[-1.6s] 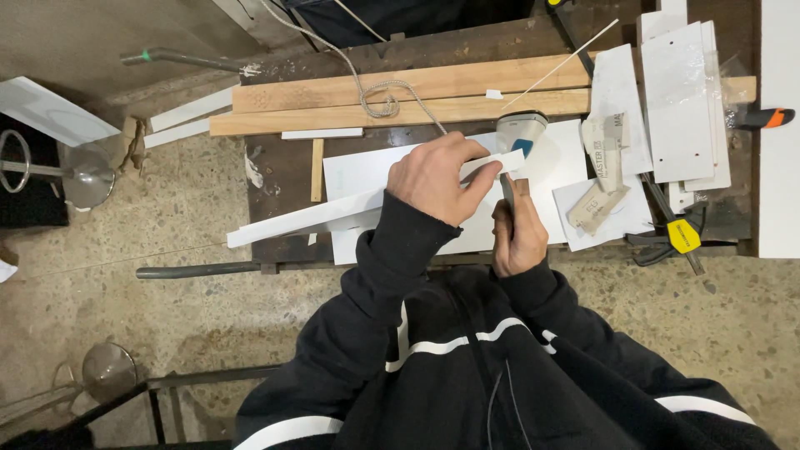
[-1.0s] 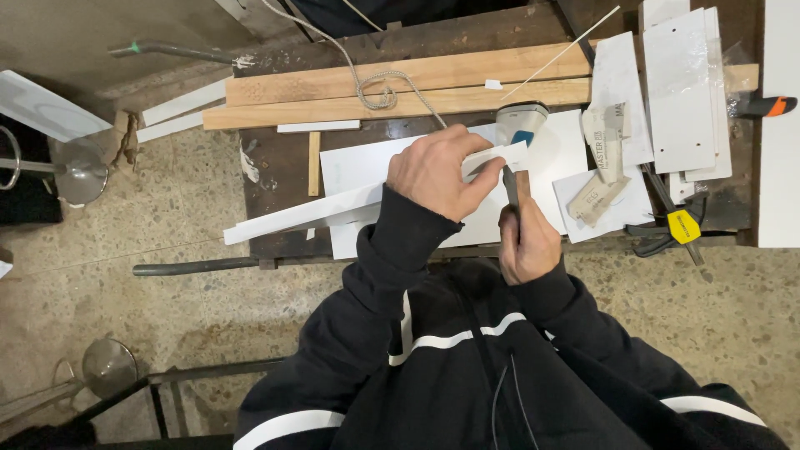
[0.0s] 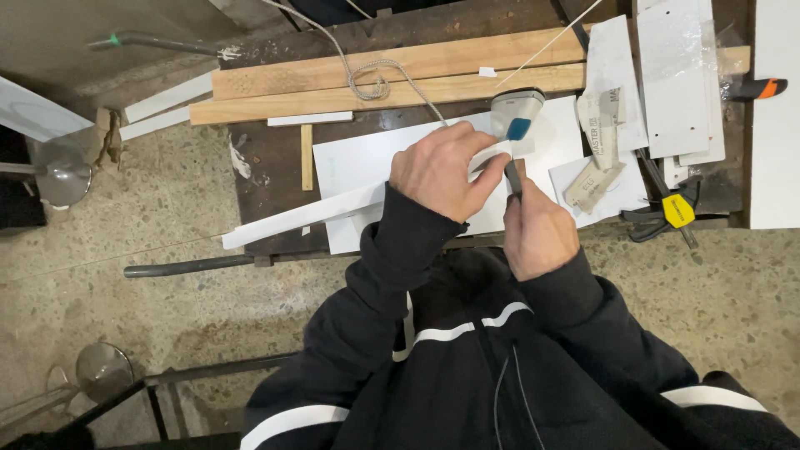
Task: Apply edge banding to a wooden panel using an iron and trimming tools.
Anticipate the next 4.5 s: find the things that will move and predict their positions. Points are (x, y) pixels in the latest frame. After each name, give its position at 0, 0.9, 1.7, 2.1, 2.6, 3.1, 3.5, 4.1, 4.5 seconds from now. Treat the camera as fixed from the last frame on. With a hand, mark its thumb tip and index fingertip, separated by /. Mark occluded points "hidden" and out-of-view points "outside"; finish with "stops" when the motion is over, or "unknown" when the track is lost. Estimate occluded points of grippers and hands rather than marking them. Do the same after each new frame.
white cabinet door panel with two hinge holes: (368, 200) (366, 196) (365, 197) (365, 200) (367, 204) (396, 221) (398, 193) (355, 171) (328, 167)
metal putty knife with wooden handle: (516, 190) (532, 209) (527, 196) (525, 187) (556, 163) (580, 217) (400, 305) (300, 248) (306, 259)
left hand: (506, 159)/(493, 145) (503, 155)/(490, 144) (502, 157)/(490, 143) (504, 158)/(491, 144) (496, 164)/(473, 157) (274, 230)/(261, 211) (319, 209)/(326, 185) (311, 195)/(336, 168) (288, 184)/(312, 155)
right hand: (513, 203)/(516, 166) (526, 221)/(523, 191) (521, 210)/(521, 182) (521, 197)/(527, 189) (521, 170)/(525, 144) (589, 189)/(584, 166) (391, 308)/(384, 286) (293, 247)/(290, 227) (295, 257)/(297, 239)

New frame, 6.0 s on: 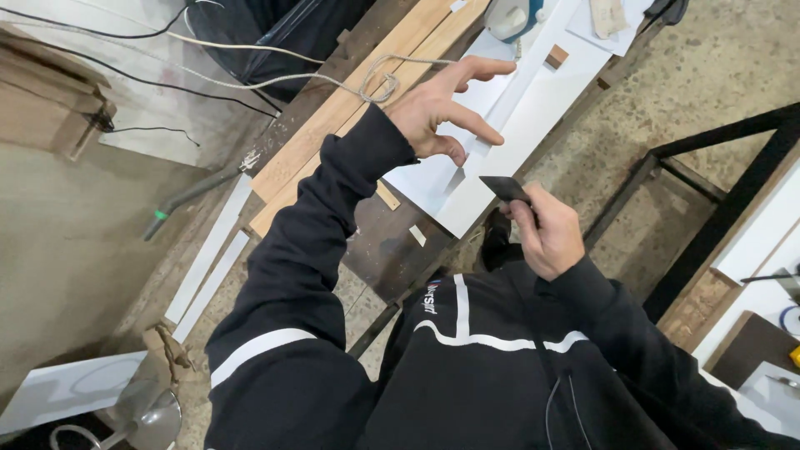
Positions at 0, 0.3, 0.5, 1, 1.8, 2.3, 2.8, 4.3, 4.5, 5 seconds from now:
white cabinet door panel with two hinge holes: (510, 100) (510, 100) (513, 97) (504, 89) (507, 80) (476, 58) (448, 46) stops
metal putty knife with wooden handle: (521, 200) (518, 198) (527, 197) (617, 167) (412, 51) (314, 74) (298, 96) (293, 99) (293, 97) (296, 103)
left hand: (457, 173)/(501, 142) (462, 175)/(500, 147) (463, 173)/(501, 145) (465, 175)/(491, 124) (449, 146)/(420, 148) (398, 115)/(378, 128) (376, 108)/(360, 120) (366, 115)/(370, 118) stops
right hand: (517, 202)/(509, 198) (511, 201)/(504, 192) (516, 199)/(508, 190) (615, 174)/(592, 157) (428, 26)/(397, 51) (314, 39)/(309, 88) (284, 71)/(280, 103) (276, 63)/(278, 103) (272, 62)/(277, 105) (277, 75)/(279, 109)

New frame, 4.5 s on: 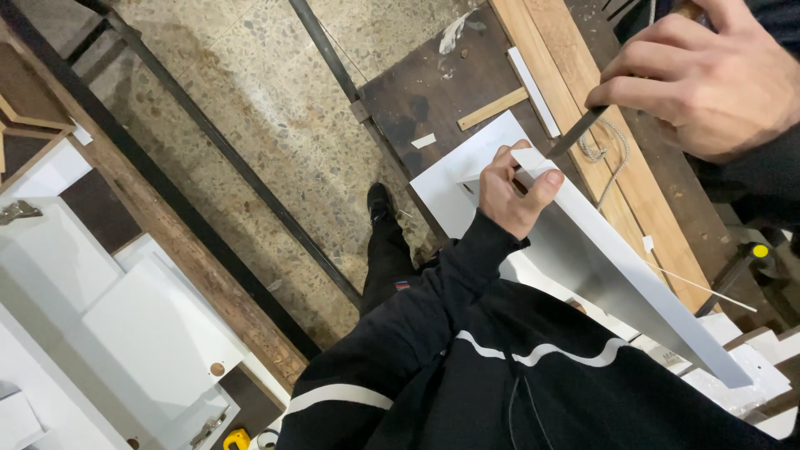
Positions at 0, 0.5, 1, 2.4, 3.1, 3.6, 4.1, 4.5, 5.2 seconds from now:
white cabinet door panel with two hinge holes: (598, 262) (596, 265) (595, 263) (594, 260) (600, 258) (597, 264) (560, 259) (552, 261) (557, 289)
metal putty knife with wooden handle: (606, 105) (604, 108) (591, 110) (604, 106) (652, 82) (630, 183) (601, 207) (592, 217) (737, 349)
left hand: (562, 176)/(548, 176) (561, 180)/(548, 173) (558, 177)/(544, 172) (565, 176)/(545, 150) (566, 177)/(554, 163) (537, 154)/(540, 145) (517, 169)/(517, 176) (487, 162)/(490, 160) (493, 217)/(517, 198)
right hand: (651, 94)/(606, 85) (642, 97)/(606, 87) (624, 96)/(598, 81) (639, 100)/(610, 82) (658, 98)/(651, 73) (581, 211)/(607, 193) (550, 227)/(573, 201) (540, 236)/(568, 220) (670, 318)/(687, 326)

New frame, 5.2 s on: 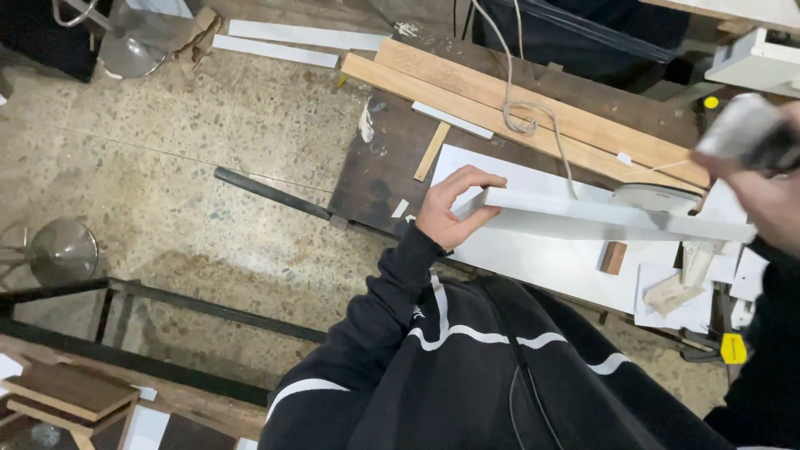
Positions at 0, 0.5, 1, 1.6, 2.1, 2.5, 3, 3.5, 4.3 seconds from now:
white cabinet door panel with two hinge holes: (588, 222) (612, 217) (587, 225) (551, 208) (472, 204) (464, 202) (461, 196) (472, 174) (476, 177)
metal putty knife with wooden handle: (775, 144) outside (730, 270) (636, 286) (505, 318) (478, 306) (456, 317) (482, 308) (505, 282)
left hand: (493, 209)/(498, 183) (509, 200)/(519, 178) (492, 206)/(487, 166) (508, 134)/(493, 130) (543, 155)/(526, 143) (528, 177)/(515, 164) (511, 175)/(515, 152) (500, 232)/(524, 226) (503, 237)/(530, 228)
right hand: (699, 164)/(718, 158) outside (686, 257)/(698, 232) (619, 262)/(623, 267) (512, 291)/(503, 297) (486, 284)/(476, 283) (468, 298)/(463, 305) (476, 306)/(493, 301) (499, 282)/(515, 275)

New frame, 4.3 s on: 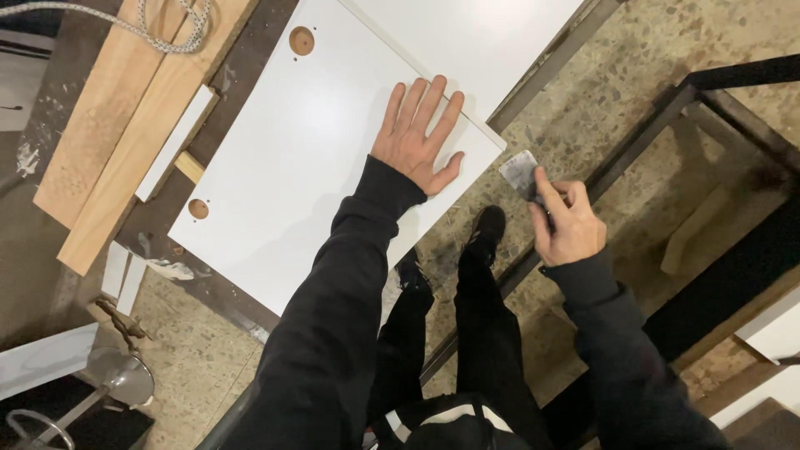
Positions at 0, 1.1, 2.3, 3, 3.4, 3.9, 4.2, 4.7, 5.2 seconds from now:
metal putty knife with wooden handle: (539, 196) (506, 153) (504, 136) (509, 156) (514, 137) (496, 136) (495, 147) (500, 145) (497, 131)
left hand: (456, 151)/(458, 92) (387, 125)/(368, 78) stops
right hand: (532, 204)/(539, 169) (508, 162)/(498, 124) (506, 156)/(493, 119) (516, 173)/(502, 138) (513, 154)/(497, 121) (503, 154)/(488, 122) (505, 156)/(487, 125) (503, 149)/(490, 121) (497, 140)/(485, 110)

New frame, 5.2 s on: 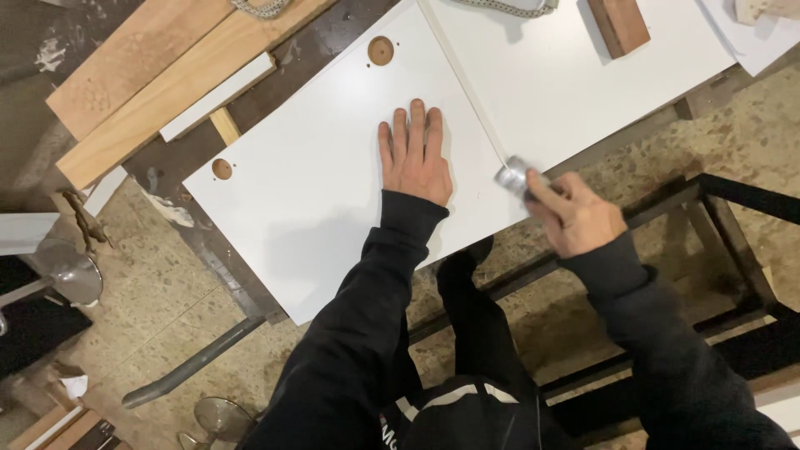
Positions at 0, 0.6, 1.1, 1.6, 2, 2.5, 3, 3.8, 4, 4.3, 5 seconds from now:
metal putty knife with wooden handle: (536, 191) (524, 170) (517, 166) (511, 167) (518, 127) (512, 123) (499, 121) (490, 120) (479, 101) (479, 106) (465, 63)
left hand: (430, 154)/(431, 108) (432, 155)/(433, 110) (433, 154)/(433, 110) (432, 154)/(433, 110) (436, 151)/(433, 111) (434, 149)/(433, 112) (435, 150)/(434, 113) (441, 148)/(438, 135) stops
right hand: (533, 199)/(530, 169) (523, 191)/(520, 162) (517, 188)/(512, 158) (518, 177)/(509, 146) (515, 153)/(509, 119) (511, 154)/(502, 123) (502, 144)/(492, 113) (493, 130)/(480, 98) (484, 122)/(470, 89) (482, 114)/(468, 80) (470, 89)/(453, 53)

